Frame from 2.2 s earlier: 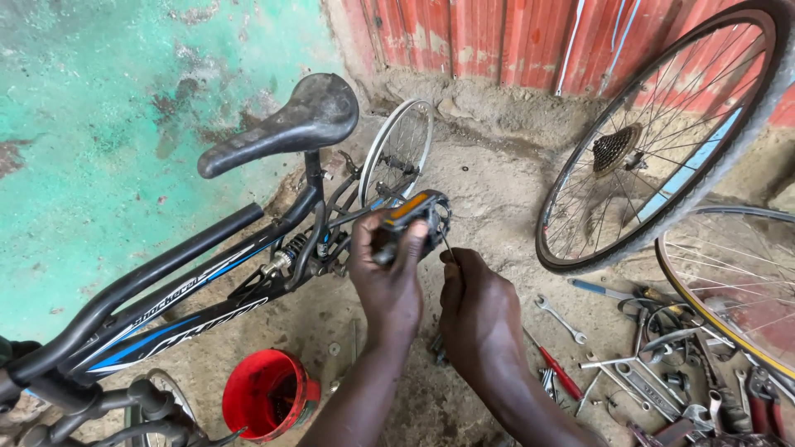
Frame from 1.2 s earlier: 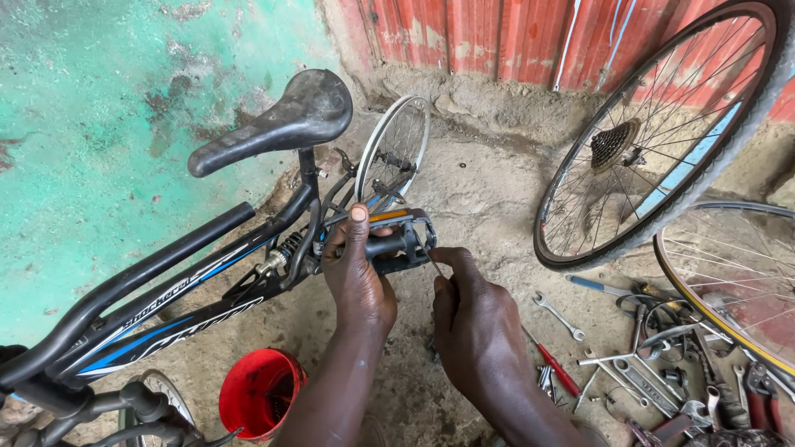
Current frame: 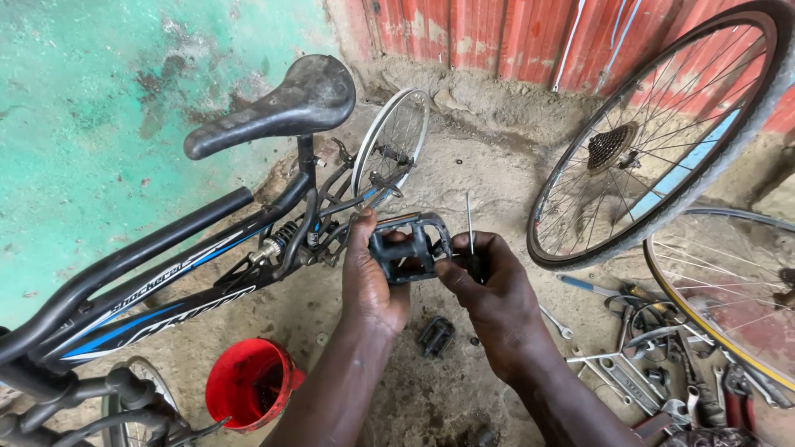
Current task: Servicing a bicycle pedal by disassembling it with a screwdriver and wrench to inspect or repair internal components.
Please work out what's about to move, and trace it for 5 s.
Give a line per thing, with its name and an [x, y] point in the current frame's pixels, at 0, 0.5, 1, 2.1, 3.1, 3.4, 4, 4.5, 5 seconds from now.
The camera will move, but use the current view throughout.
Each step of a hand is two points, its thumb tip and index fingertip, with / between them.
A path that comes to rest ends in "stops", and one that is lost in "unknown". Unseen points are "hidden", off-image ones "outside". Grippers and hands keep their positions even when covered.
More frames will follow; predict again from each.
black bicycle pedal with orange reflectors: [409, 247] [422, 258] [412, 271] [400, 280] [411, 284] [413, 280] [438, 327] [446, 412] [427, 415]
small black-handled screwdriver: [472, 248] [476, 245] [448, 255] [427, 317] [441, 300] [459, 309] [490, 365] stops
left hand: [369, 211]/[381, 227] [383, 217]/[400, 235] [381, 215]/[396, 236] [382, 253]/[390, 270] [377, 240]/[387, 243] [381, 243]/[395, 250] [428, 293]/[424, 294] [434, 379]/[436, 388] [417, 384]/[420, 393]
right hand: [439, 265]/[454, 248] [442, 263]/[456, 243] [428, 273]/[429, 270] [427, 286]/[415, 286] [450, 271]/[432, 283] [441, 311]/[437, 313] [508, 364]/[502, 349] [509, 353]/[505, 343] [497, 346]/[495, 344]

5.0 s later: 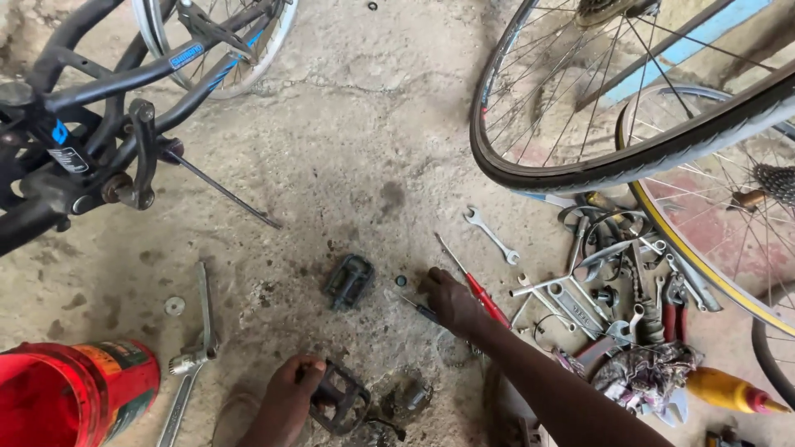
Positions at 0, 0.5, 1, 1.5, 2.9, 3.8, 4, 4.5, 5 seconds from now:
black bicycle pedal with orange reflectors: [337, 399] [332, 410] [335, 392] [344, 361] [354, 387] [355, 392] [354, 385] [360, 364] [364, 361]
red-handled adjustable wrench: [601, 346] [601, 346] [601, 346] [601, 346] [601, 346] [649, 357] [660, 360] [515, 335] [427, 367]
left hand: [320, 361]/[326, 367] [320, 376]/[322, 376] [317, 377]/[323, 375] [310, 348]/[322, 342] [341, 359]/[344, 354] [351, 362]/[355, 348] [350, 352]/[350, 337] [358, 354]/[353, 330] [362, 361]/[362, 341]
right hand: [426, 292]/[423, 291] [431, 304]/[430, 299] [416, 267]/[414, 269] [456, 242]/[462, 235] [705, 392]/[704, 406] [647, 369]/[644, 370] [653, 373]/[661, 369] [535, 348]/[514, 333] [452, 372]/[427, 358]

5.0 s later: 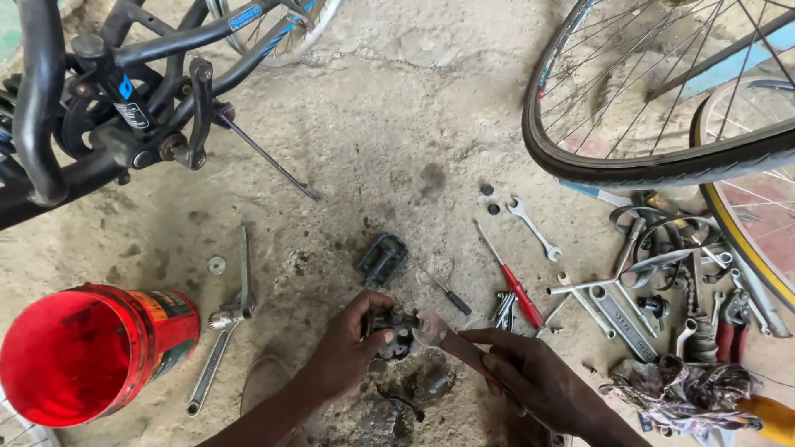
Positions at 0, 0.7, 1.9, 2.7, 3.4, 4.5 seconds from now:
black bicycle pedal with orange reflectors: [394, 333] [369, 327] [442, 336] [390, 341] [344, 372] hidden
Y-shaped three-way socket wrench: [615, 282] [615, 282] [615, 282] [615, 282] [603, 303] outside
red-handled adjustable wrench: [457, 346] [432, 364] [415, 329] hidden hidden hidden
left hand: [392, 332]/[393, 313] [385, 336]/[386, 328] [405, 327]/[420, 314] [372, 300]/[380, 317] [346, 321]/[339, 332] unknown
right hand: [484, 354]/[458, 337] [426, 390]/[422, 383] [431, 337]/[460, 315] [593, 289]/[568, 264] [602, 290]/[592, 279] unknown

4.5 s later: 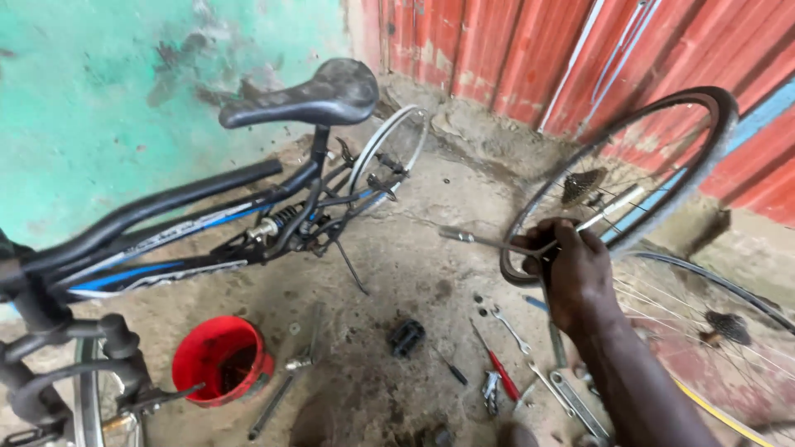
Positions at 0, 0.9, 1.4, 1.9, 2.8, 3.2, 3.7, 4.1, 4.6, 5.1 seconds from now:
black bicycle pedal with orange reflectors: hidden [373, 244] [394, 245] [395, 253] [406, 274] [384, 356] [391, 371] [392, 376] [385, 373] [378, 364]
Y-shaped three-way socket wrench: [542, 252] [523, 248] [513, 269] [512, 267] [506, 284] [463, 359] [455, 380] [456, 387] [445, 375] [427, 350]
red-handled adjustable wrench: hidden [376, 301] [375, 283] hidden hidden hidden hidden hidden hidden hidden
left hand: [195, 314]/[235, 362] [342, 212]/[365, 232] [349, 209]/[380, 234] [353, 222]/[380, 244] [367, 238]/[378, 276] [363, 332]/[368, 362] [379, 350]/[373, 369] [380, 333]/[370, 357] [369, 341]/[371, 364] [362, 337]/[376, 363]
right hand: [558, 223]/[540, 226] [547, 210]/[512, 224] [534, 239]/[504, 252] [511, 236]/[493, 265] [498, 268]/[509, 275] [442, 355]/[444, 372] [438, 384]/[441, 395] [440, 390]/[444, 399] [434, 382]/[436, 394] [417, 354]/[426, 362]

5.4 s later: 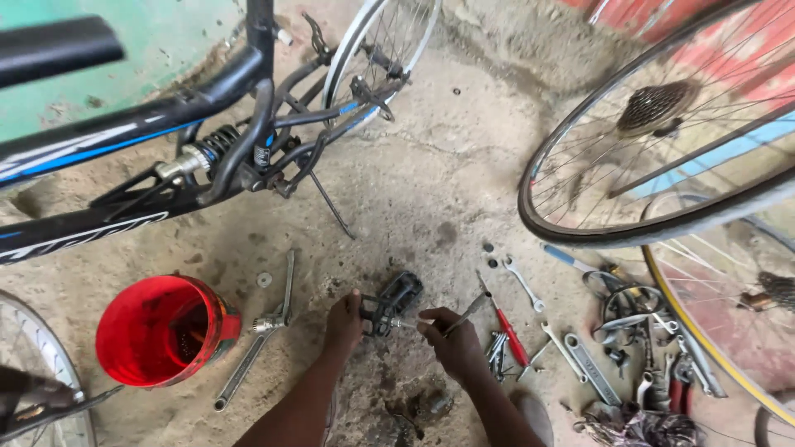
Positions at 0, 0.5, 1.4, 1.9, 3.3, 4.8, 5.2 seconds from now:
black bicycle pedal with orange reflectors: [375, 315] [401, 284] [355, 240] [364, 241] [359, 257] [388, 210] [419, 237]
Y-shaped three-way socket wrench: [445, 332] [569, 391] [585, 397] [544, 379] [534, 389] [569, 341] [613, 352]
red-handled adjustable wrench: hidden [293, 368] [260, 353] hidden hidden [305, 327] [303, 311]
left hand: [358, 290]/[360, 315] [384, 234]/[382, 269] [294, 154]/[304, 219] [312, 155]/[302, 228] [327, 174]/[313, 233] [310, 167]/[310, 161] [355, 206]/[373, 174]
right hand: [423, 325]/[420, 322] [510, 393]/[495, 347] [550, 367]/[499, 345] [510, 347]/[470, 336] [493, 350]/[444, 356] [533, 305]/[513, 302] [571, 316]/[544, 324]

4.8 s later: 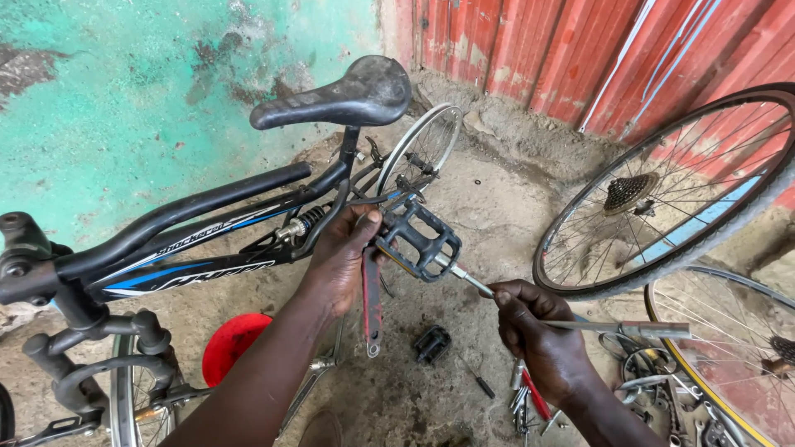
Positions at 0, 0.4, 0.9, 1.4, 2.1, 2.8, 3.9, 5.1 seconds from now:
black bicycle pedal with orange reflectors: [417, 240] [433, 253] [452, 256] [459, 280] [447, 262] [423, 271] [410, 267] [398, 265]
Y-shaped three-way socket wrench: [524, 318] [548, 322] [573, 338] [600, 348] [575, 328] [546, 356] [534, 349] [522, 352]
red-handled adjustable wrench: [371, 302] [372, 290] [382, 305] [353, 327] [372, 316] [387, 325] [380, 316] [371, 331]
left hand: [380, 216]/[379, 215] [401, 235]/[410, 220] [412, 231]/[422, 235] [405, 253]/[414, 268] [408, 251]/[416, 244] [394, 231]/[406, 247] [380, 232]/[394, 241] [374, 240]/[389, 254]
right hand: [501, 297]/[491, 296] [522, 301]/[508, 307] [546, 317]/[531, 310] [562, 327]/[546, 323] [539, 309]/[524, 311] [500, 346]/[503, 322] [506, 323]/[487, 315] [498, 335]/[488, 324]

